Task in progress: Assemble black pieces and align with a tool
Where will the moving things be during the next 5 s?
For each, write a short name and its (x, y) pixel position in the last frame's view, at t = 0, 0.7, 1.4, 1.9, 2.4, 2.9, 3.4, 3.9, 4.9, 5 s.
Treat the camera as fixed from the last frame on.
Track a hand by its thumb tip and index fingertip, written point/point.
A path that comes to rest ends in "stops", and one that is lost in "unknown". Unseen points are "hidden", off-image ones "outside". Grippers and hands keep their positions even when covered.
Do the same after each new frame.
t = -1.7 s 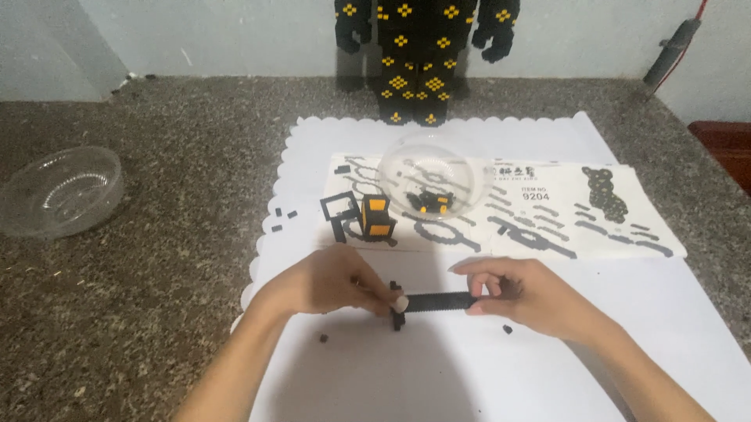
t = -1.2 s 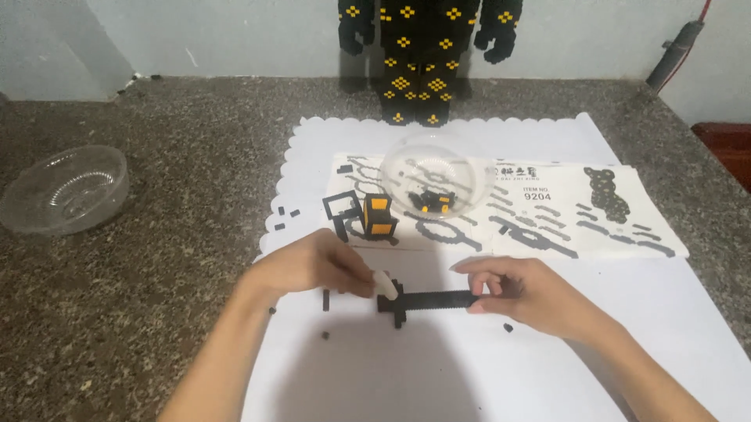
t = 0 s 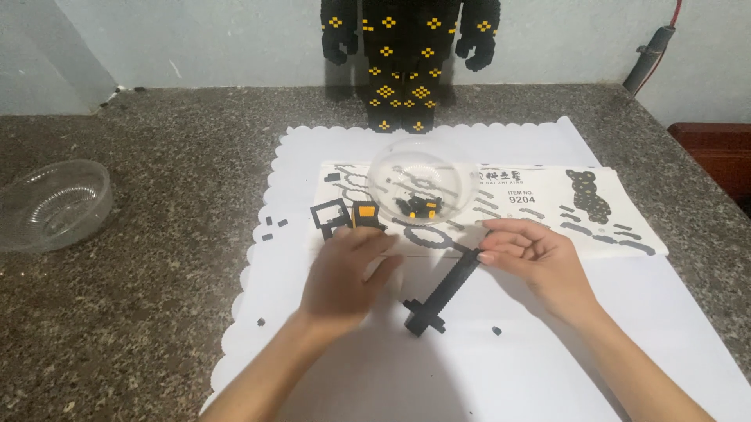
black brick sword: (444, 293) (454, 258) (448, 247) (450, 249) (443, 274) (412, 262) (443, 277) (435, 271) (443, 262) (442, 261)
small white plastic hammer: (364, 270) (360, 293) stops
left hand: (392, 259)/(394, 243) (425, 289)/(430, 275) (421, 287)/(421, 272) (449, 305)/(453, 305) (468, 319)/(427, 354) (439, 301)/(408, 337) (456, 344)/(411, 354) (465, 322)/(446, 362) (439, 306)/(441, 293) (439, 308)/(442, 293)
right hand: (487, 261)/(485, 224) (482, 255)/(465, 237) (460, 288)/(448, 269) (454, 285)/(454, 295) (447, 306)/(445, 310) (458, 286)/(445, 273) (445, 309)/(456, 322) (444, 298)/(444, 305) (456, 275)/(461, 296) (458, 276)/(457, 294)

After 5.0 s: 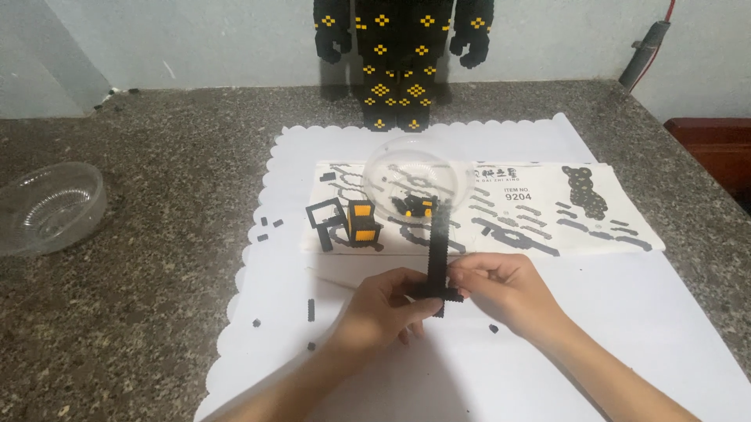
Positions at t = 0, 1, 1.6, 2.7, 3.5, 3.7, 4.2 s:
black brick sword: (438, 258) (430, 268) (438, 286) (442, 295) stops
black brick open frame piece: (330, 230) (327, 224) (342, 221) (442, 287) (441, 282) (440, 282) (432, 286)
left hand: (435, 305)/(438, 290) (328, 234)/(323, 212) (341, 216)/(337, 198) (436, 285)/(438, 275) (426, 277)/(437, 266) (431, 277)/(434, 274) (430, 272)/(434, 271)
right hand: (454, 273)/(453, 291) (451, 281)/(437, 280) (457, 276)/(448, 293) (454, 290)/(459, 295) (464, 270)/(444, 266) stops

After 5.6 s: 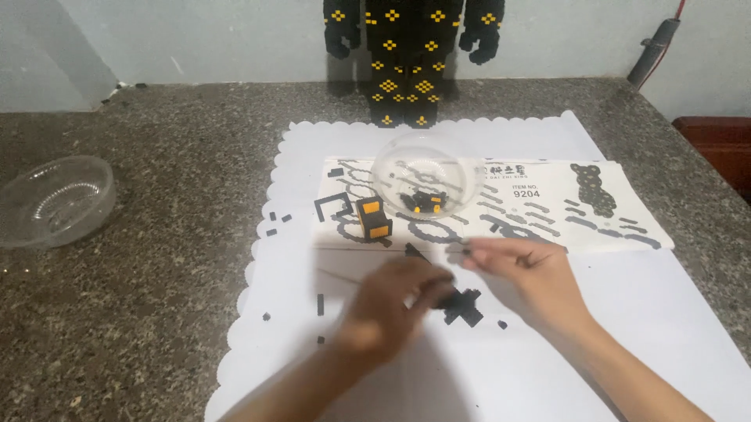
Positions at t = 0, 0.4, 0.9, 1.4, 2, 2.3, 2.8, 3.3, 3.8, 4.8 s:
black brick sword: (449, 293) (449, 293) (449, 293) (449, 293) (444, 275) (442, 277) (463, 241) (467, 231) (501, 212) (502, 217)
black brick open frame piece: (439, 292) (384, 231) (391, 235) stops
small thin black brick: (466, 249) (468, 240) (459, 261) (443, 279) (367, 230) (332, 208) (349, 211) (371, 219) (391, 225) (416, 253)
left hand: (448, 286)/(451, 280) (381, 236)/(386, 216) (432, 273)/(439, 248) (441, 283)/(448, 275) (340, 214)/(345, 203) (337, 214)/(339, 205) (351, 211)/(358, 208) (378, 220)/(380, 219) (391, 233)/(391, 226) (424, 265)/(424, 250)
right hand: (476, 256)/(467, 242) (482, 248)/(477, 234) (472, 266)/(467, 252) (460, 278)/(454, 261) (448, 302)/(448, 261) (455, 305)/(450, 268) (475, 256)/(469, 235) (483, 251)/(477, 231) (497, 236)/(487, 221) (492, 240)/(485, 220)

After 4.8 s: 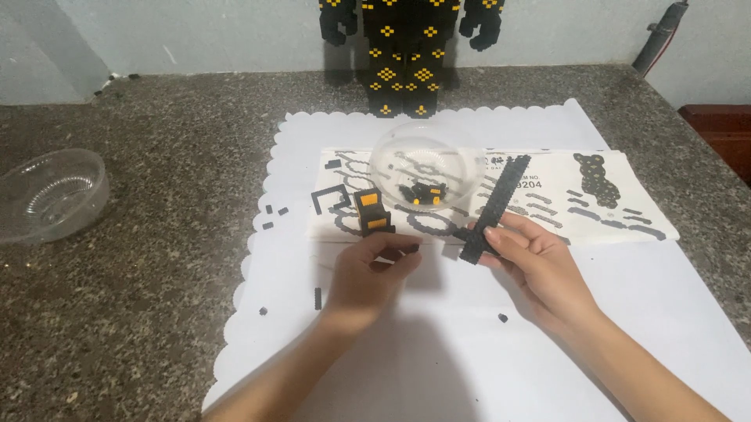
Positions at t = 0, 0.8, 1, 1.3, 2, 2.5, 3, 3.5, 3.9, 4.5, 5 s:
black brick sword: (494, 211) (481, 229) (481, 229) (482, 229) (485, 231) (490, 236) (485, 235) (482, 241) (475, 249) (450, 259) (449, 276)
small white plastic hammer: (329, 269) (329, 269) (329, 269) (329, 269) (329, 269) (329, 269) (329, 269) (329, 269) (378, 280) (391, 256) (413, 246)
small thin black brick: (410, 249) (441, 273) (440, 272) (440, 272) (437, 270) (435, 269) (437, 270) (434, 265) (431, 278) (415, 280) (415, 280)
left hand: (418, 260)/(418, 245) (444, 280)/(447, 268) (440, 278)/(445, 265) (440, 281)/(443, 264) (438, 279)/(442, 264) (436, 279)/(438, 263) (437, 281)/(441, 264) (428, 272)/(436, 259) (383, 269)/(392, 255) (388, 253)/(400, 250) (407, 253)/(417, 257)
right hand: (487, 234)/(480, 214) (478, 254)/(487, 233) (476, 254)/(482, 230) (477, 255)/(485, 233) (478, 259)/(512, 253) (475, 262)/(478, 245) (474, 258)/(473, 240) (476, 247)/(462, 241) (475, 250)/(478, 244) (460, 259)/(460, 252) (446, 294)/(448, 271)

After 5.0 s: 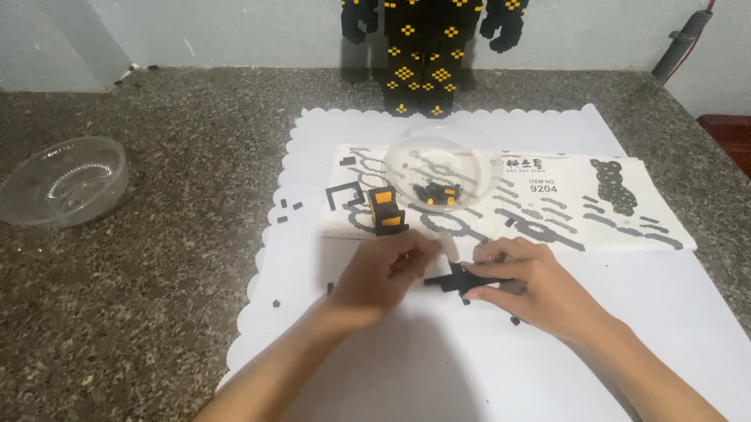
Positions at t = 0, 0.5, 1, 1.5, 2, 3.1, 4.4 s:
black brick sword: (472, 279) (476, 286) (443, 303) (429, 244) (380, 219) (361, 208) (394, 210)
small white plastic hammer: (441, 247) (413, 253) (385, 263) (385, 263) (385, 263) (385, 263) hidden
left hand: (428, 254)/(438, 258) (405, 252)/(409, 252) (461, 307)/(434, 313) (450, 316)/(408, 311) (425, 232)/(450, 262) (413, 229)/(394, 266) (419, 223)/(435, 236)
right hand: (465, 297)/(466, 274) (480, 295)/(472, 268) (501, 315)/(463, 307) (529, 240)/(527, 222) (485, 257)/(480, 239) (509, 238)/(509, 215) (477, 188)/(477, 167)

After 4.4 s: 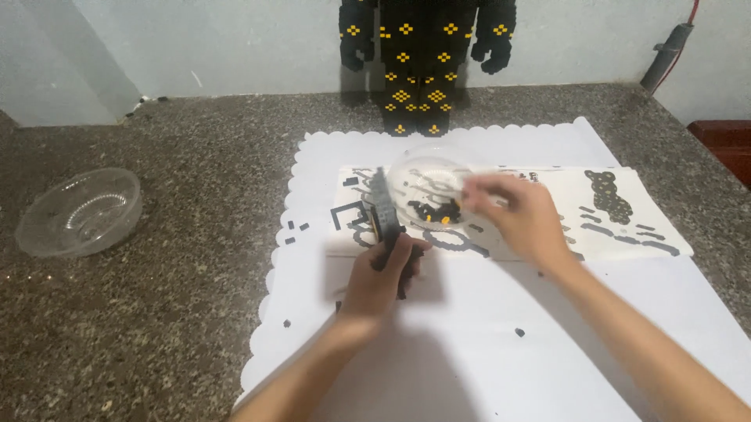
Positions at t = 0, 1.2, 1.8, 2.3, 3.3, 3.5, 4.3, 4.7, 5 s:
black brick sword: (387, 225) (405, 241) (405, 243) stops
left hand: (411, 237)/(427, 249) (429, 275)/(433, 255) (429, 276)/(429, 272) (428, 279)/(428, 278) (428, 279)/(428, 274) (426, 278)/(426, 276) (428, 279)/(427, 273) stops
right hand: (465, 202)/(464, 183) (449, 298)/(442, 266) stops

